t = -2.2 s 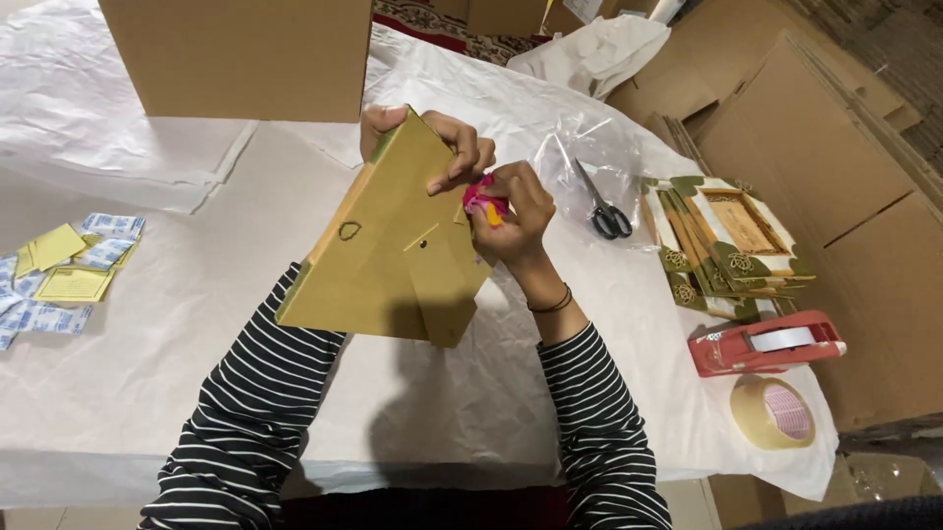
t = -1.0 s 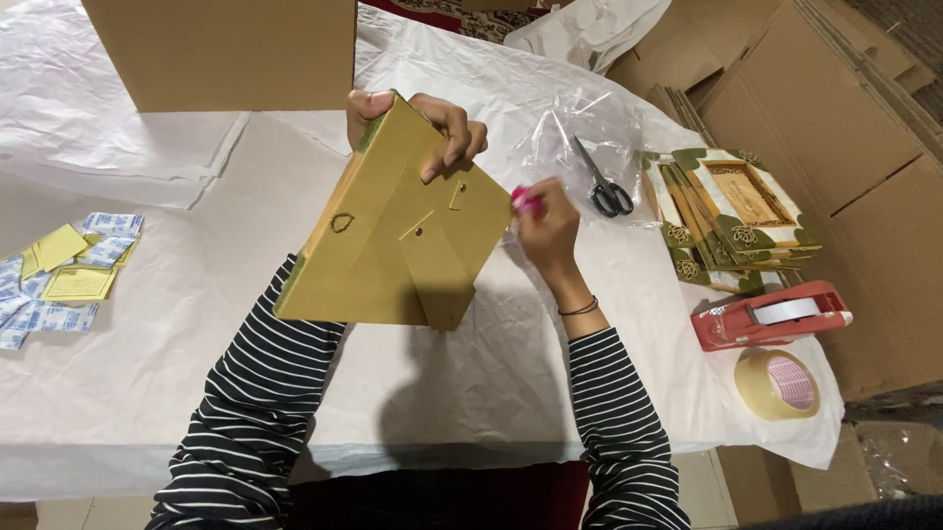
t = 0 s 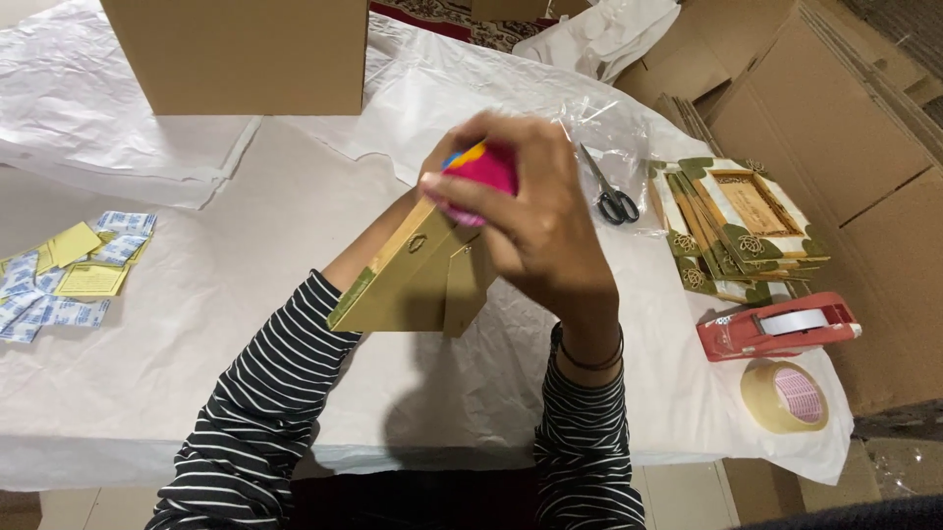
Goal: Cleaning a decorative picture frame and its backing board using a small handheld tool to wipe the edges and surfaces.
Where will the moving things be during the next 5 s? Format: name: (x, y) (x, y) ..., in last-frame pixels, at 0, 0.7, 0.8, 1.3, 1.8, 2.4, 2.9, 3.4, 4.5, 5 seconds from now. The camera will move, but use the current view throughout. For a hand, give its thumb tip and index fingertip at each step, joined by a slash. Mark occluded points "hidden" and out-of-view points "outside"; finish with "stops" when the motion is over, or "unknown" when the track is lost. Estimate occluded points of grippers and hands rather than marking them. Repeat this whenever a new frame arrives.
green and white decorative picture frame: (420, 269) (455, 247) (463, 239) (488, 230) (469, 230) (465, 237) (459, 237) (453, 236) (447, 243) (456, 243)
pink multicolored cloth: (477, 177) (492, 175) (511, 145) (544, 174) (561, 157) (552, 174) (553, 171) (548, 183) (475, 189) (516, 192)
left hand: (478, 120)/(550, 154) (493, 101)/(489, 140) (478, 106)/(533, 141) (498, 94)/(500, 137) (494, 146)/(444, 161) (477, 165)/(434, 162) (465, 169)/(416, 158) (440, 171)/(450, 118) (444, 181)/(441, 151) (464, 200)/(471, 142)
right hand: (457, 196)/(423, 180) (486, 179)/(456, 176) (498, 150)/(475, 135) (552, 181)/(517, 170) (547, 177)/(536, 171) (546, 186)/(546, 149) (536, 173)/(546, 165) (549, 190)/(540, 176) (469, 194)/(466, 166) (512, 200)/(506, 170)

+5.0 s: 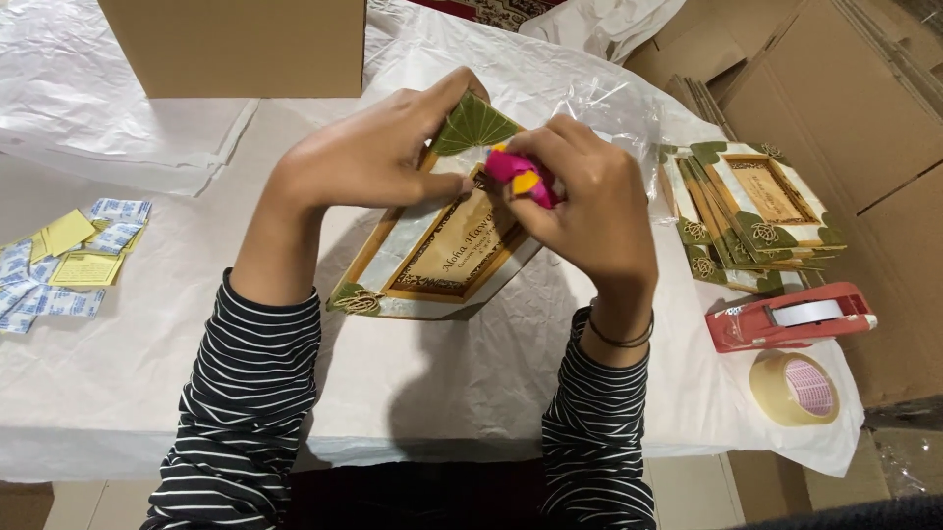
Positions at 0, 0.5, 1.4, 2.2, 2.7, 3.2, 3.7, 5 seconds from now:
green and white decorative picture frame: (457, 230) (463, 230) (464, 205) (457, 209) (456, 209) (425, 203) (418, 214) (429, 224)
pink multicolored cloth: (520, 175) (546, 200) (390, 250) (375, 297) (404, 295) (441, 276) (420, 279) (392, 282)
left hand: (465, 184)/(473, 123) (467, 193)/(474, 123) (464, 159)/(463, 114) (466, 144)/(437, 111) (461, 138)/(446, 92) (429, 124)/(364, 65) (378, 199)/(350, 151) (391, 233)/(341, 185)
right hand: (516, 184)/(509, 152) (534, 212)/(531, 186) (378, 240)/(397, 220) (389, 283)/(392, 296) (410, 309)/(407, 308) (439, 290)/(431, 282) (427, 300)/(412, 284) (392, 292)/(408, 297)

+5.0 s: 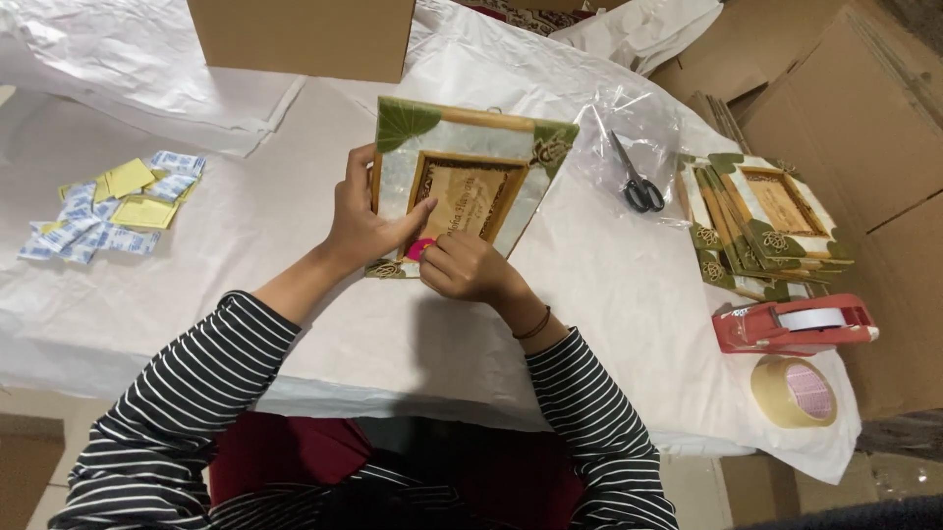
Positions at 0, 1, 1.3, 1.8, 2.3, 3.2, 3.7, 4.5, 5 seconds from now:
pink multicolored cloth: (421, 249) (485, 193) (462, 231) (444, 241) (469, 174) (427, 243) (422, 241) (442, 205) (425, 242)
left hand: (426, 201)/(388, 152) (411, 178)/(399, 168) (401, 161)/(395, 149) (402, 162)/(396, 149) (409, 180)/(399, 164) (401, 186)/(392, 172) (405, 188)/(397, 177) (404, 191)/(402, 190) (399, 174)/(403, 181)
right hand: (422, 257)/(434, 265) (483, 207)/(489, 215) (464, 233)/(472, 237) (446, 244)/(450, 249) (466, 190)/(467, 182) (431, 255)/(432, 256) (418, 259)/(417, 260) (436, 229)/(432, 219) (425, 255)/(428, 259)

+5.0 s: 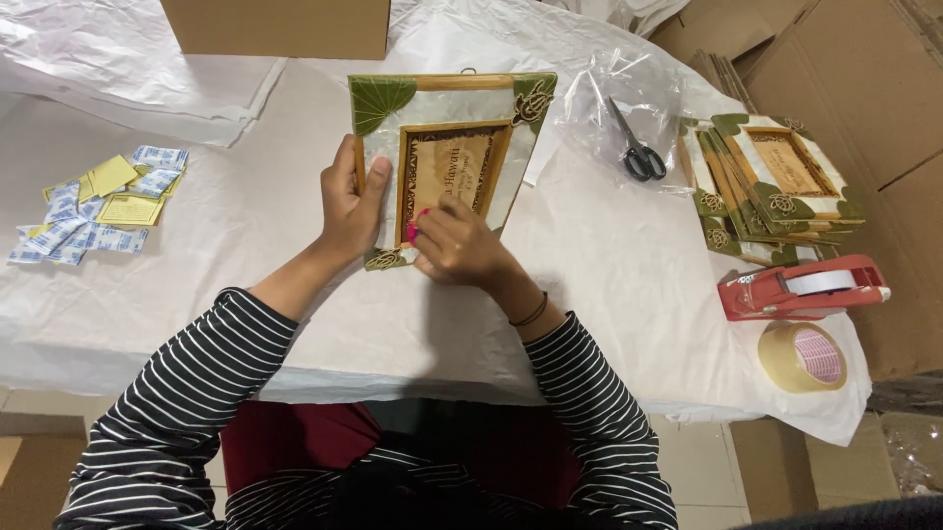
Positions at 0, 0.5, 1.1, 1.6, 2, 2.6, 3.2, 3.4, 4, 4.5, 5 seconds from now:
green and white decorative picture frame: (446, 172) (457, 184) (466, 188) (430, 159) (442, 169) (466, 192) (457, 182) (452, 176) (432, 164) (465, 190) (471, 199)
pink multicolored cloth: (417, 225) (438, 187) (471, 182) (442, 218) (469, 175) (463, 171) (418, 229) (414, 232) (469, 192) (501, 165) (457, 181)
left hand: (383, 156)/(389, 163) (382, 168)/(398, 172) (394, 173)/(408, 170) (360, 125)/(374, 139) (367, 144)/(378, 157) (395, 177)/(403, 181) (379, 165)/(394, 172) (371, 158)/(389, 168) (346, 141)/(373, 155) (379, 186)/(392, 194) (391, 202)/(414, 187)
right hand: (418, 238)/(422, 243) (438, 205)/(432, 204) (460, 206)/(460, 198) (453, 225)/(449, 225) (464, 196)/(459, 187) (461, 197)/(453, 179) (411, 260)/(420, 258) (408, 259)/(418, 257) (456, 215)/(467, 215) (495, 187)/(489, 171) (454, 218)/(443, 202)

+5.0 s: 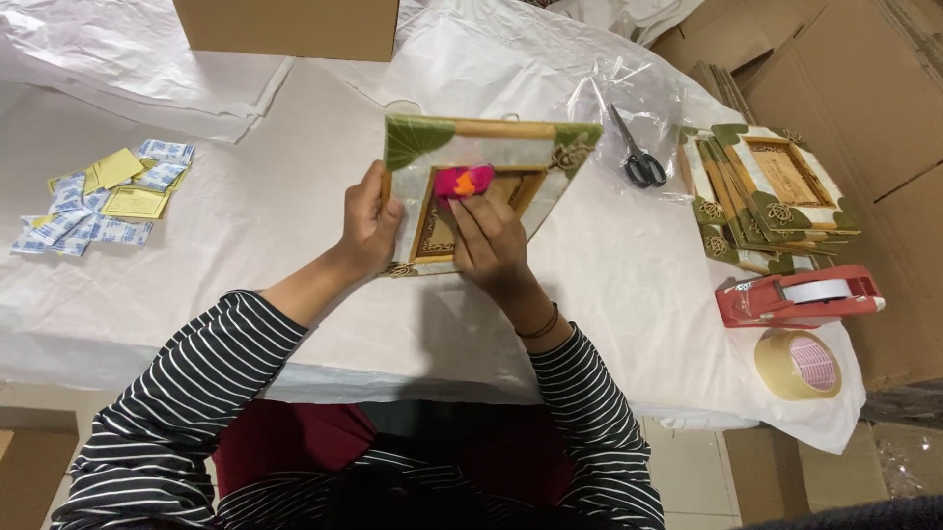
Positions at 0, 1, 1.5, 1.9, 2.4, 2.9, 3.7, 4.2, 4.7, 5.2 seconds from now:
green and white decorative picture frame: (476, 199) (479, 196) (415, 160) (436, 172) (463, 186) (467, 188) (486, 191) (473, 188) (472, 192) (466, 205)
pink multicolored cloth: (463, 181) (392, 270) (445, 234) (493, 154) (566, 129) (532, 139) (440, 209) (514, 151) (591, 144) (412, 94)
left hand: (398, 199)/(419, 186) (444, 191)/(413, 167) (381, 135)/(361, 137) (404, 141)/(382, 139) (435, 185)/(404, 163) (433, 187)/(402, 174) (431, 198)/(406, 187) (429, 190)/(402, 176) (434, 188)/(405, 176) (420, 195)/(398, 188)
right hand: (458, 218)/(448, 201) (398, 291)/(413, 290) (443, 245)/(450, 239) (476, 198)/(482, 158) (493, 190)/(548, 136) (467, 194)/(518, 142) (420, 253)/(428, 218) (460, 207)/(501, 157) (535, 193)/(602, 152) (395, 148)/(396, 102)

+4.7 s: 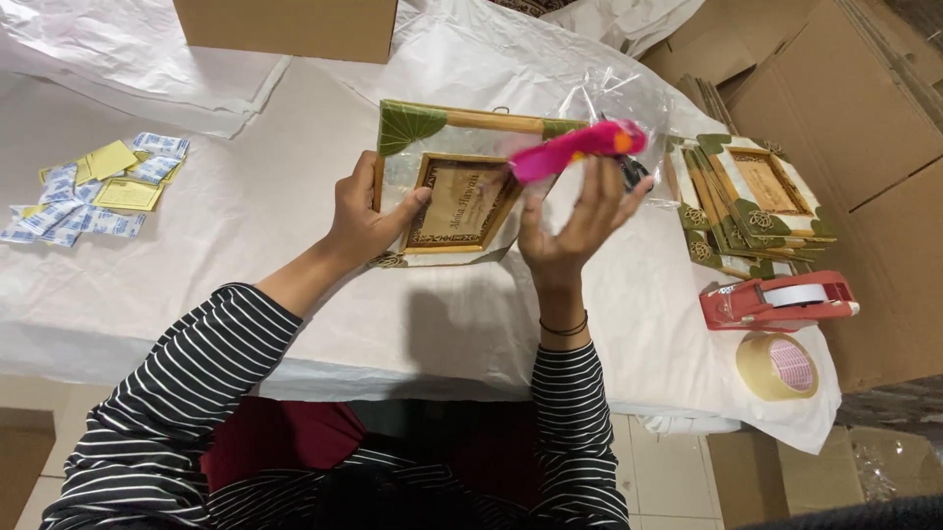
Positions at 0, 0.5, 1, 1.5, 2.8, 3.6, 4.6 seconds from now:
pink multicolored cloth: (582, 147) (411, 92) (583, 90) (544, 84) (516, 131) (520, 129) (479, 140)
right hand: (527, 193)/(593, 155) (393, 145)/(395, 100) (580, 88)/(583, 96) (545, 70)/(545, 58) (526, 104)/(520, 99) (536, 120)/(528, 99) (505, 132)/(491, 115)

